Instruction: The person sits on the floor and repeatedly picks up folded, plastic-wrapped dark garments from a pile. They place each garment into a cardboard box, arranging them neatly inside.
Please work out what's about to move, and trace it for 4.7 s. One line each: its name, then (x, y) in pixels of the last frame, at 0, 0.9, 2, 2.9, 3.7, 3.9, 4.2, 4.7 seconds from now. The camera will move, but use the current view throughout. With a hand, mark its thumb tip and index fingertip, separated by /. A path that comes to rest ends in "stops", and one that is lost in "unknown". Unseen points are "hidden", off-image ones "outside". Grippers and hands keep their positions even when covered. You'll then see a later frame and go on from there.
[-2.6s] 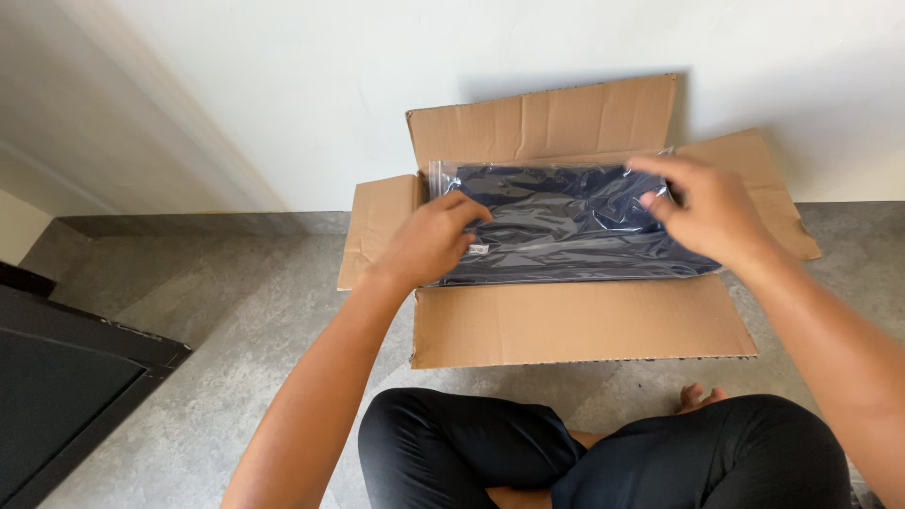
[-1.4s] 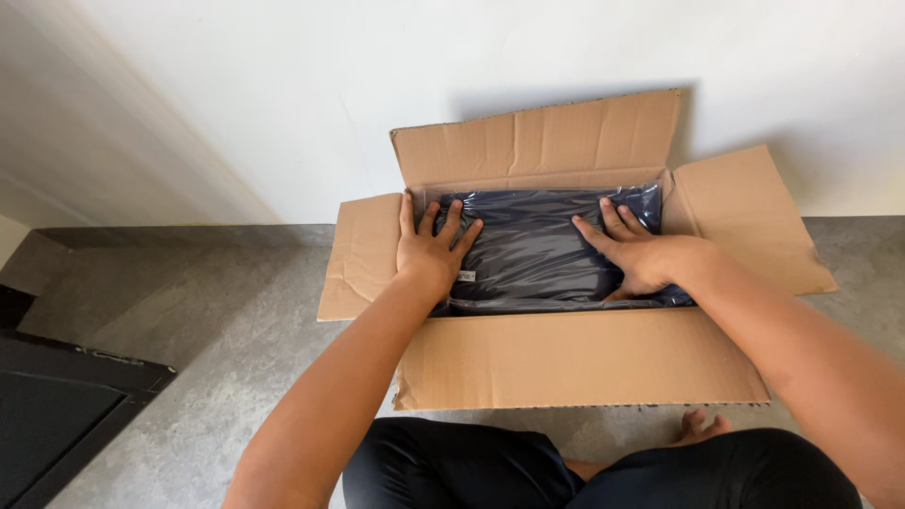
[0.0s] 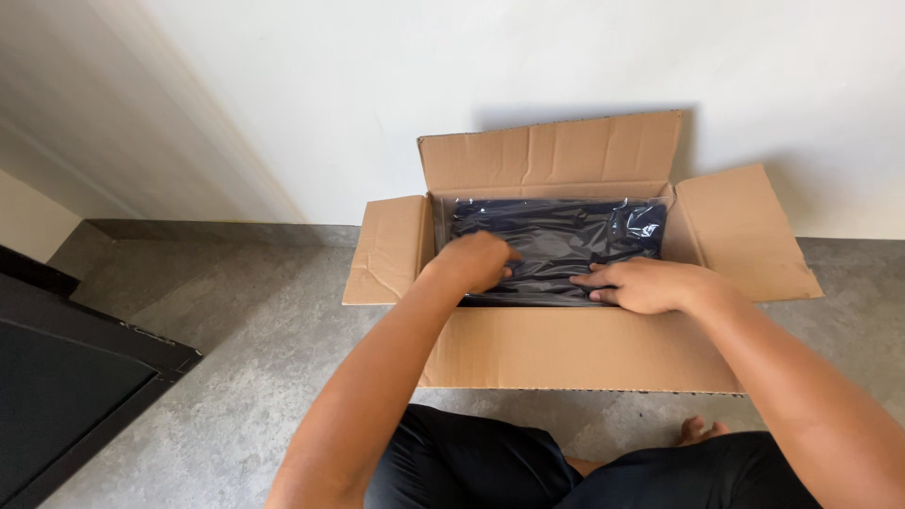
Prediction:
navy garment in clear plastic bag: (554, 250) (514, 233) stops
left hand: (507, 270)/(511, 262) outside outside outside outside outside outside outside
right hand: (590, 294)/(572, 282) outside outside outside outside outside outside outside

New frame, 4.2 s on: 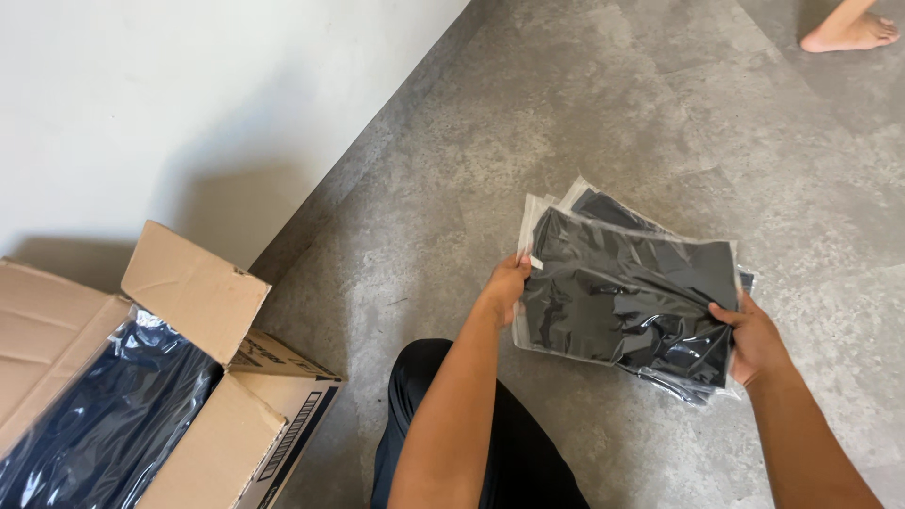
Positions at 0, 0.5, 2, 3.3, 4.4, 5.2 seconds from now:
black garment in clear plastic bag: (629, 298) (518, 240) (123, 414) (190, 382) (157, 385) (94, 431)
left hand: (526, 254)/(525, 248) (398, 219)/(406, 171) outside outside/(64, 483) (82, 503)/(79, 495) (503, 256)/(488, 236)
right hand: (709, 307)/(713, 282) (619, 242)/(607, 201) (107, 438)/(42, 427) (211, 408)/(125, 378) (126, 432)/(94, 424) (512, 251)/(506, 241)

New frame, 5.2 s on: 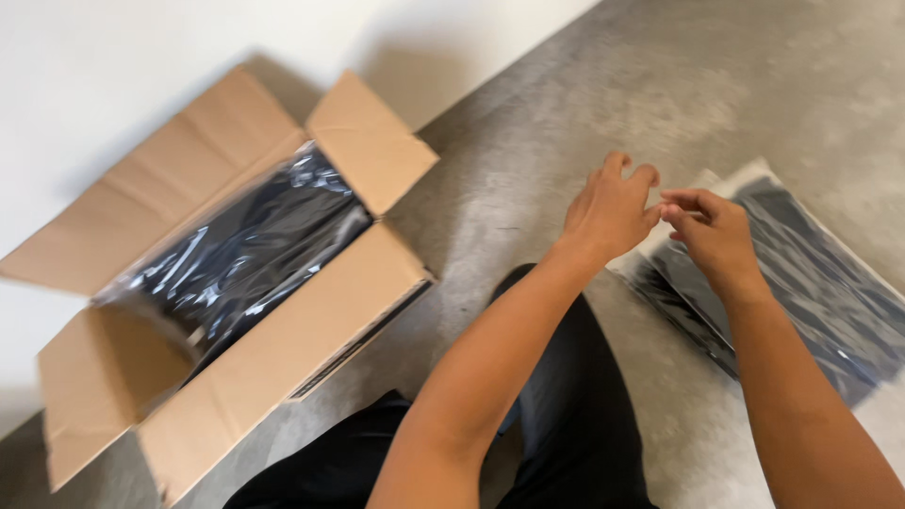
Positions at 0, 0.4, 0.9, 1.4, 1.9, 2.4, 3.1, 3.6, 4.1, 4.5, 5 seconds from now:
navy garment in clear plastic bag: (785, 283) (785, 283) (802, 296) (796, 294) (798, 306) (794, 320) (790, 307) (723, 217) (466, 155) (255, 193) (239, 251)
left hand: (662, 209)/(651, 185) (658, 256)/(642, 225) (646, 259)/(643, 247) (650, 257)/(652, 257) (672, 261)/(672, 266) (683, 256)/(684, 266) (670, 247)/(695, 222) (611, 174)/(642, 122) (311, 183)/(307, 115) (117, 289)/(78, 239) (138, 356)/(141, 321)
right hand: (667, 209)/(662, 198) (845, 329)/(868, 326) (859, 367)/(891, 386) (864, 357)/(885, 367) (884, 375)/outside (883, 371)/(878, 370) (885, 375)/(903, 343) (824, 288)/(855, 252) (611, 143)/(618, 87) (370, 111)/(339, 51) (298, 166)/(274, 139)

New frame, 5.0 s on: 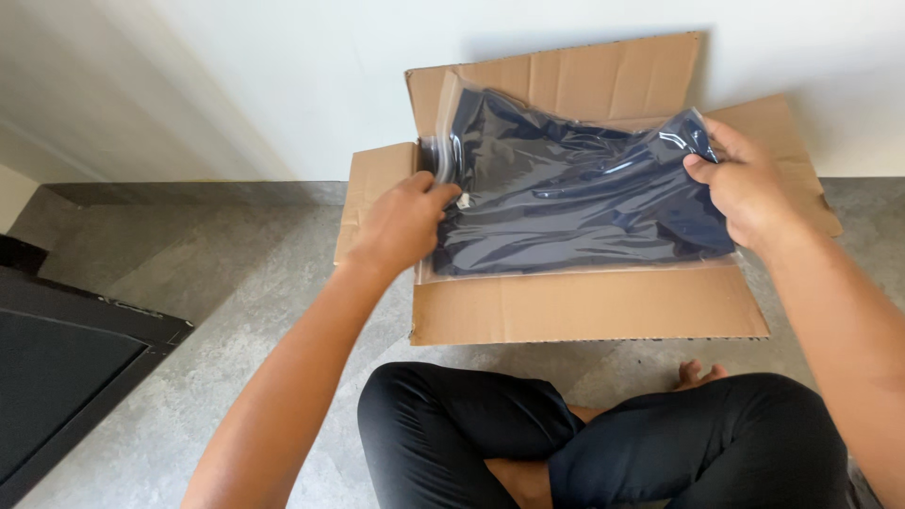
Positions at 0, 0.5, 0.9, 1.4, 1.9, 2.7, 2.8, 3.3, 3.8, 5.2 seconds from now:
navy garment in clear plastic bag: (577, 191) (563, 189) (553, 195) (550, 197) (550, 194) (543, 177) stops
black garment in clear plastic bag: outside outside outside outside outside outside outside outside outside (743, 333)
left hand: (433, 213)/(455, 189) (485, 249)/(500, 172) (472, 244)/(475, 161) (468, 250)/(486, 173) (485, 232)/(489, 171) (870, 250)/(874, 220) outside outside (866, 455)/(884, 442) (621, 288)/(631, 258)
right hand: (688, 158)/(684, 121) (611, 238)/(601, 179) (602, 242)/(604, 166) (606, 243)/(601, 173) (610, 226)/(591, 209) outside outside outside outside (829, 360)/(831, 336)

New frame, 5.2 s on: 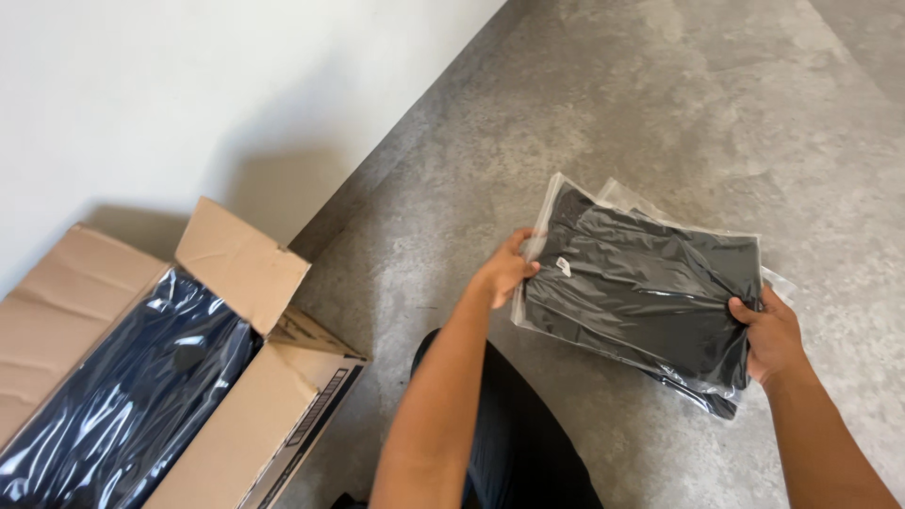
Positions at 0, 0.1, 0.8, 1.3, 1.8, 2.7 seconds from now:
black garment in clear plastic bag: (639, 287) (629, 282) (879, 265) (642, 169) (472, 179) (456, 190)
left hand: (537, 264)/(544, 236) (526, 259)/(536, 225) (738, 186)/(771, 130) (484, 170)/(500, 122) (359, 224)/(358, 178) (434, 260)/(413, 185)
right hand: (730, 302)/(730, 280) (723, 298)/(721, 279) outside (774, 171)/(777, 138) (597, 145)/(586, 113) (539, 237)/(520, 171)

